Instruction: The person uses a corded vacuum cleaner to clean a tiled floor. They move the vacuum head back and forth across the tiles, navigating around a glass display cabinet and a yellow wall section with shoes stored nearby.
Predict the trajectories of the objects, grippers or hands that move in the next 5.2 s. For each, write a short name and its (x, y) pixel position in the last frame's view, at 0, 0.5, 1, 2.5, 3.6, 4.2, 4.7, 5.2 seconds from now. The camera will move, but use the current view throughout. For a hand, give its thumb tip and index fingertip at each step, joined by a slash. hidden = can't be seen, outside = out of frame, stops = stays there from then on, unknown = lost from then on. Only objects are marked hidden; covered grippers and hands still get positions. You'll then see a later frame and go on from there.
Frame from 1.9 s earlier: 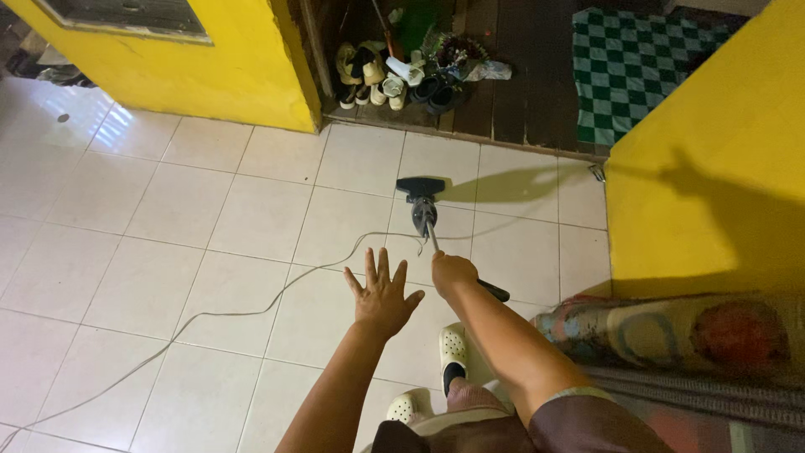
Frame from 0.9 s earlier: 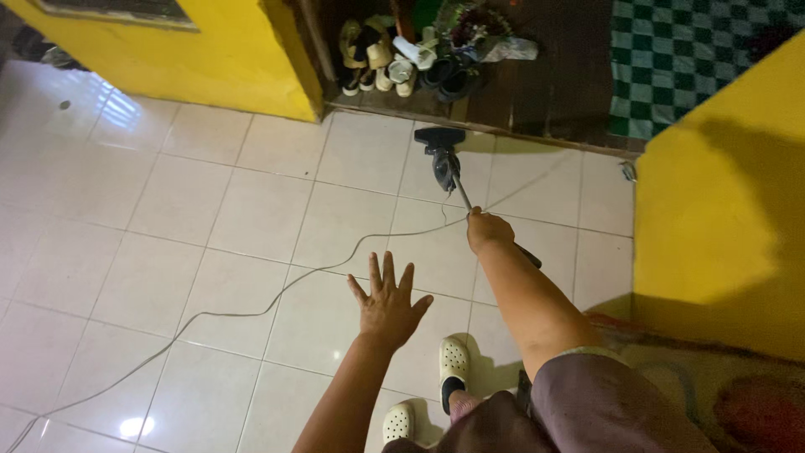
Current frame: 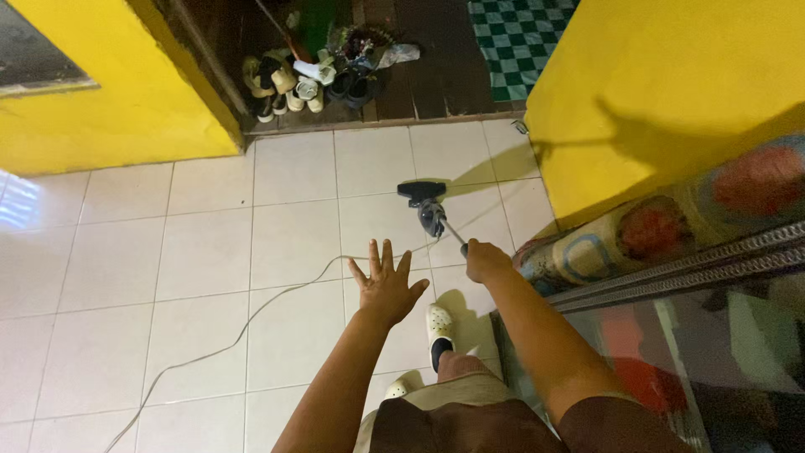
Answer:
corded stick vacuum cleaner: (431, 218) (436, 171) (439, 126) (485, 183) (492, 137) (506, 135) (531, 155) (529, 178)
left hand: (426, 282)/(406, 252) (429, 250)/(407, 224) (449, 199)/(425, 180) (462, 249)/(443, 221) (482, 214)/(462, 192) (491, 207)/(472, 186) (493, 219)/(474, 197) (491, 231)/(475, 204)
right hand: (474, 261)/(476, 251) (474, 225)/(476, 218) (482, 165)/(482, 161) (528, 223)/(532, 219) (536, 180)/(539, 180) (559, 184)/(560, 183) (574, 203)/(583, 204) (561, 219)/(568, 220)

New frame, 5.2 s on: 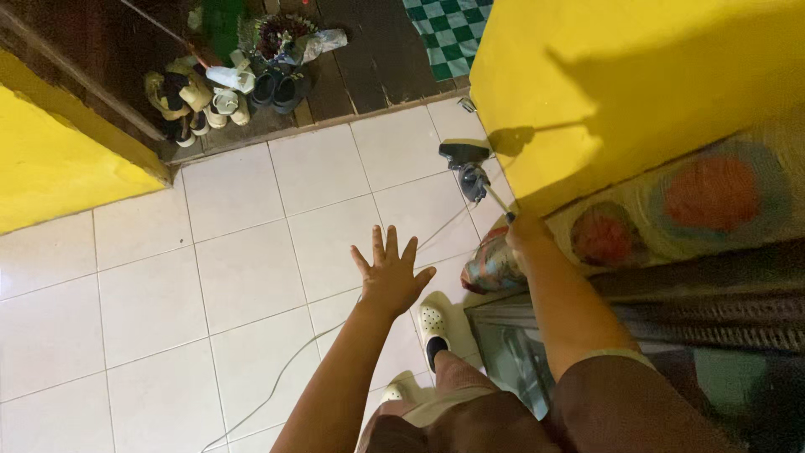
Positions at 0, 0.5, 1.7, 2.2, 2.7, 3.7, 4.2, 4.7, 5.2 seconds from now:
corded stick vacuum cleaner: (473, 182) (467, 226) (424, 182) (418, 153) (421, 190) (430, 298) (425, 275) (421, 264) (437, 302)
left hand: (432, 271)/(413, 239) (417, 318)/(398, 280) (403, 312)/(375, 282) (413, 293)/(382, 268) (411, 325)/(380, 296) (440, 396)/(411, 357) (444, 400)/(414, 363) (442, 403)/(412, 366) (448, 398)/(419, 361)
right hand: (511, 222)/(519, 221) (499, 262)/(505, 262) (480, 235)/(480, 223) (468, 199)/(469, 188) (477, 235)/(478, 222) (496, 350)/(491, 318) (481, 332)/(484, 314) (478, 316)/(472, 298) (497, 326)/(502, 299)

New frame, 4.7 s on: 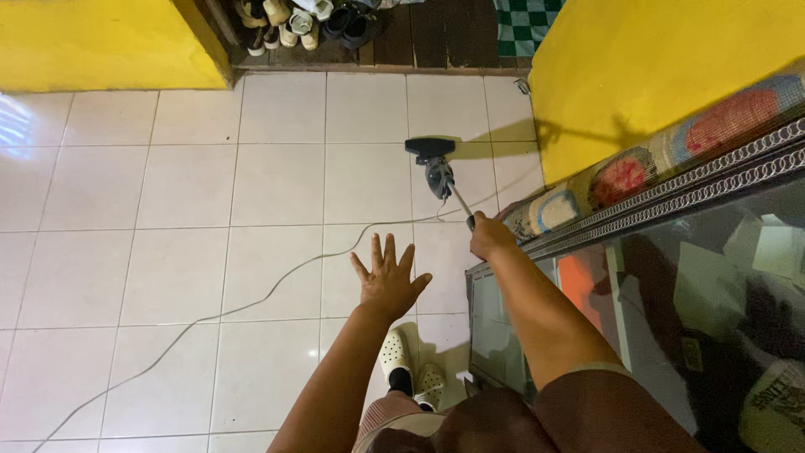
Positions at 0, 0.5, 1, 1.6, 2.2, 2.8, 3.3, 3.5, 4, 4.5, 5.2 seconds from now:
corded stick vacuum cleaner: (440, 177) (447, 204) (440, 180) (455, 171) (476, 180) (478, 200) (476, 229) (472, 239) (465, 262) (457, 282) (422, 293)
left hand: (428, 277)/(410, 246) (434, 275)/(417, 243) (433, 272)/(416, 240) (428, 273)/(411, 243) (429, 280)/(411, 250) (433, 294)/(413, 260) (409, 335)/(387, 299) (405, 345)/(382, 307) (398, 368)/(379, 326) (402, 388)/(386, 343) (401, 399)/(383, 352)
right hand: (479, 237)/(478, 222) (495, 236)/(506, 217) (491, 218)/(488, 213) (507, 219)/(510, 210) (514, 226)/(523, 217) (501, 246)/(518, 238) (499, 267)/(508, 265) (495, 281)/(502, 277) (486, 309)/(496, 306) (485, 356)/(491, 339) (460, 380)/(463, 348)

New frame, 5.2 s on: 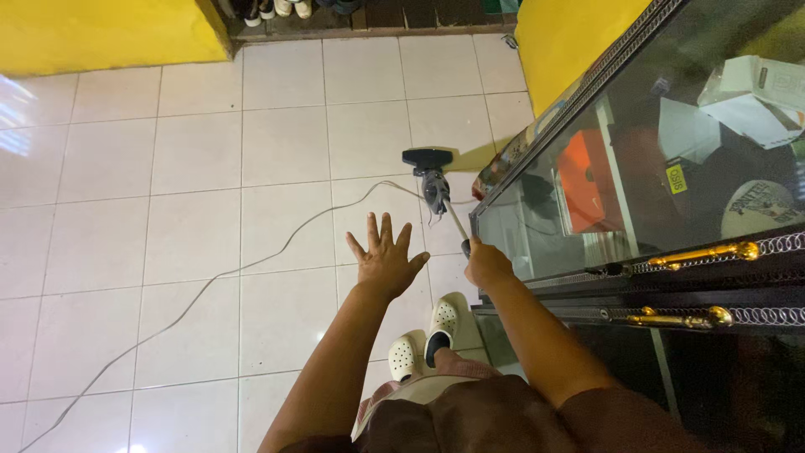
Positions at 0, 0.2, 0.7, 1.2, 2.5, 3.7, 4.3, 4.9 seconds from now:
corded stick vacuum cleaner: (435, 191) (421, 193) (413, 173) (410, 129) (404, 111) (389, 208) (371, 137) (364, 79)
left hand: (427, 256)/(406, 224) (420, 257)/(400, 226) (399, 248)/(377, 218) (399, 215)/(376, 192) (396, 197)/(371, 178) (362, 288)/(339, 255) (337, 223)/(314, 201) (343, 163)/(322, 147)
right hand: (475, 264)/(475, 238) (461, 263)/(461, 247) (448, 239)/(452, 223) (450, 185)/(448, 173) (437, 172)/(440, 162) (434, 264)/(434, 247) (411, 193)/(412, 181) (403, 133)/(402, 124)

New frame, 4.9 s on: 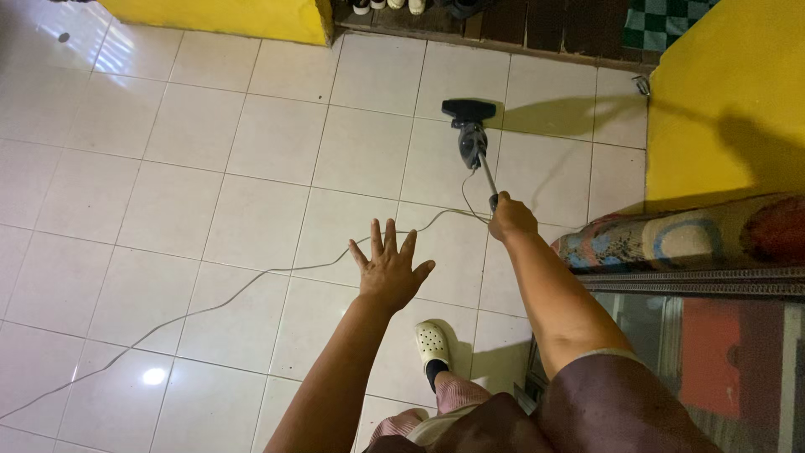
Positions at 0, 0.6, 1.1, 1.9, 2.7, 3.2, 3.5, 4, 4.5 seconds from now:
corded stick vacuum cleaner: (473, 145) (466, 156) (435, 223) (397, 278) (414, 160) (414, 137) (405, 164) (374, 236) (350, 282)
left hand: (432, 264)/(411, 231) (424, 267)/(403, 233) (389, 329)/(371, 288) (349, 378)/(335, 330) (375, 253)/(357, 218) (376, 239)/(358, 208) (361, 264)/(343, 230) (318, 330)/(304, 289) (292, 368)/(280, 321)
right hand: (501, 217)/(502, 203) (487, 228)/(493, 214) (456, 299)/(462, 283) (411, 344)/(420, 330) (430, 228)/(436, 219) (426, 206)/(434, 195) (415, 233)/(423, 221) (384, 308)/(394, 289) (361, 357)/(372, 336)

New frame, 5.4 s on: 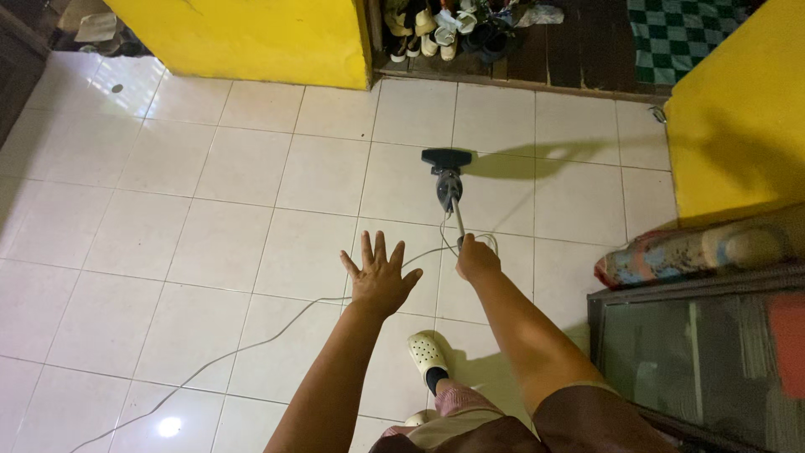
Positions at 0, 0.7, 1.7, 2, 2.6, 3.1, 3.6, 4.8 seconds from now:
corded stick vacuum cleaner: (449, 190) (443, 158) (397, 276) (392, 271) (399, 182) (402, 145) (399, 160) (382, 256)
left hand: (420, 272)/(399, 243) (410, 243)/(390, 219) (360, 352)/(345, 311) (354, 349)/(339, 310) (364, 268)/(349, 241) (366, 242)/(348, 219) (366, 256)/(350, 231) (348, 356)/(334, 318)
right hand: (464, 255)/(471, 246) (458, 220)/(464, 211) (412, 339)/(419, 328) (404, 336)/(412, 324) (418, 248)/(424, 238) (426, 209)/(428, 198) (413, 234)/(427, 224) (396, 339)/(402, 317)

